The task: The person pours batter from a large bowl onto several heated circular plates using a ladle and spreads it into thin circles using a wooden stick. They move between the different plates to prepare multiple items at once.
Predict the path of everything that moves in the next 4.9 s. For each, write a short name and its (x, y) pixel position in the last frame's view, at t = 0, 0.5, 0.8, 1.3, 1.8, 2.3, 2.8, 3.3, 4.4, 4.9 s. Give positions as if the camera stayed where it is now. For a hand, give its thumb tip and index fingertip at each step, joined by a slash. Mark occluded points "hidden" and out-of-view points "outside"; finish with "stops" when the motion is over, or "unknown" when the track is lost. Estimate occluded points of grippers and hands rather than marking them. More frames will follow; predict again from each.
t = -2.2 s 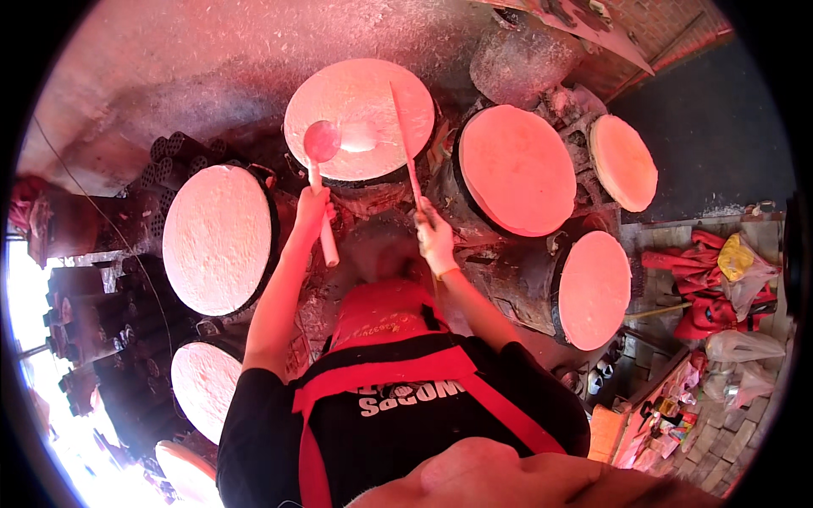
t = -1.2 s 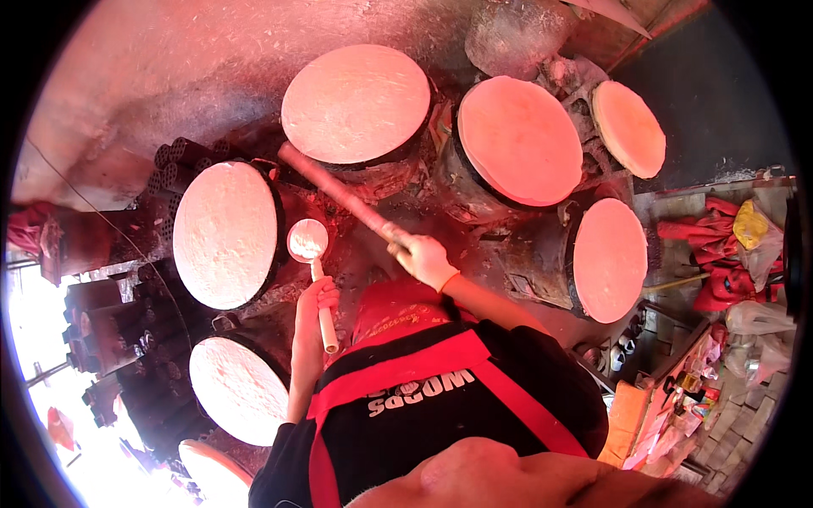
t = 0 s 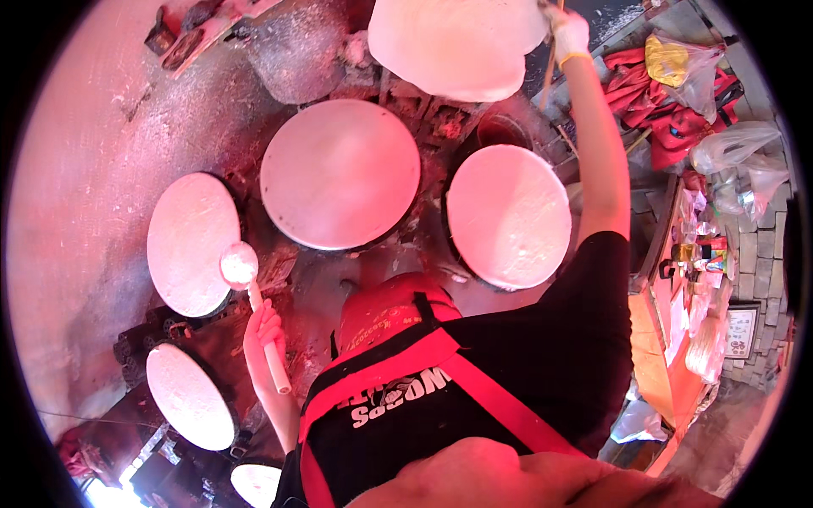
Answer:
metal ladle with wooden handle: (258, 307) (369, 363) (403, 412) (498, 463) (517, 454) (488, 453) (512, 467) outside (288, 243) (380, 202)
long flat wooden stick: (555, 38) (520, 90) (502, 91) (409, 471) (470, 486) (468, 476) (481, 479) outside (360, 199) (427, 201)
thin round cooked pancake: (451, 41) (462, 60) stops
left hand: (257, 312)/(259, 310) (361, 373)/(368, 360) (401, 419)/(403, 406) (496, 465)/(496, 463) (515, 454)/(515, 451) (489, 450)/(488, 453) (511, 466)/(515, 464) outside (309, 254)/(294, 252) (386, 209)/(378, 201)
right hand: (530, 3)/(532, 12) (506, 88)/(502, 87) (470, 110)/(470, 113) (428, 430)/(425, 447) (475, 488)/(470, 484) (470, 480)/(463, 475) (457, 471)/(465, 482) outside (440, 227)/(423, 206) (444, 249)/(440, 230)

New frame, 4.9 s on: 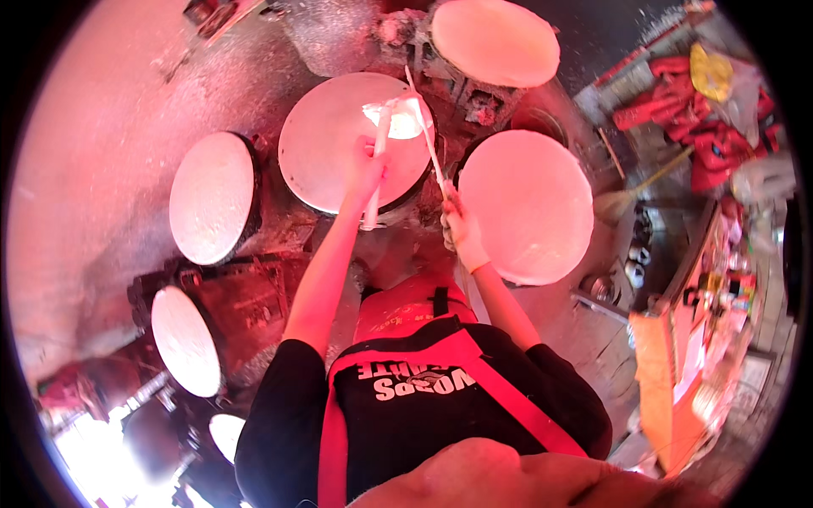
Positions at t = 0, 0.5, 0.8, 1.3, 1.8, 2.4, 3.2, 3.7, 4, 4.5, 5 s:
metal ladle with wooden handle: (381, 146) (288, 65) (247, 158) (240, 216) (260, 244) (282, 268) (298, 301) (284, 265) (268, 290) (256, 335) (276, 310)
long flat wooden stick: (432, 152) (406, 164) (384, 140) (379, 160) (405, 152) (406, 122) (370, 106) (386, 156) (415, 170) (312, 189) (339, 200)
left hand: (387, 153)/(380, 145) (293, 75)/(303, 79) (265, 171)/(260, 181) (258, 230)/(262, 231) (276, 251)/(280, 249) (302, 269)/(306, 268) (319, 299)/(323, 298) (298, 272)/(303, 269) (280, 299)/(287, 296) (269, 343)/(277, 339) (289, 318)/(297, 314)
right hand: (444, 204)/(444, 185) (402, 176)/(407, 163) (375, 144)/(383, 134) (377, 167)/(382, 155) (397, 158)/(399, 148) (410, 133)/(402, 130) (419, 117)/(408, 119) (431, 179)/(421, 174) (413, 225)/(407, 212) (306, 199)/(314, 183) (351, 209)/(348, 199)

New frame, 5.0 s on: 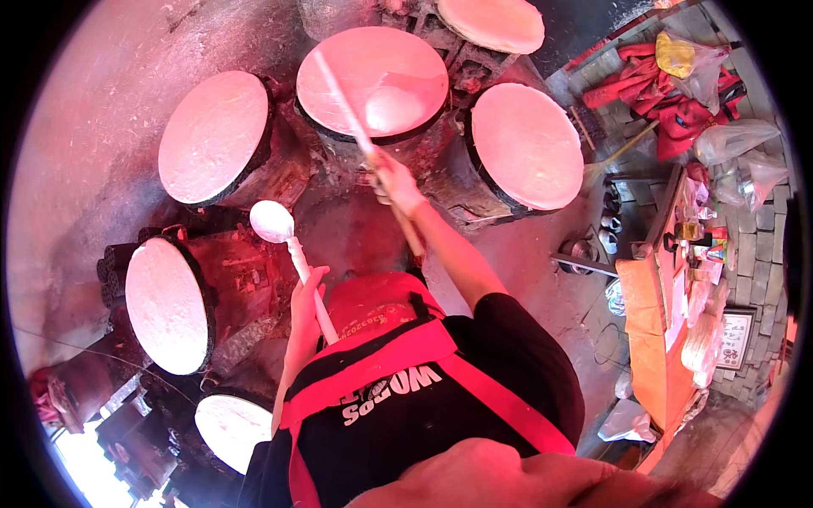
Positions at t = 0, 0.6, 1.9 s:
metal ladle with wooden handle: (300, 264) (361, 230) (347, 154)
long flat wooden stick: (367, 149) (436, 112) (438, 139)
left hand: (316, 271)/(323, 269) (378, 233)/(381, 236) (358, 152)/(355, 157)
right hand: (381, 157)/(375, 149) (441, 121)/(433, 114) (448, 159)/(446, 149)

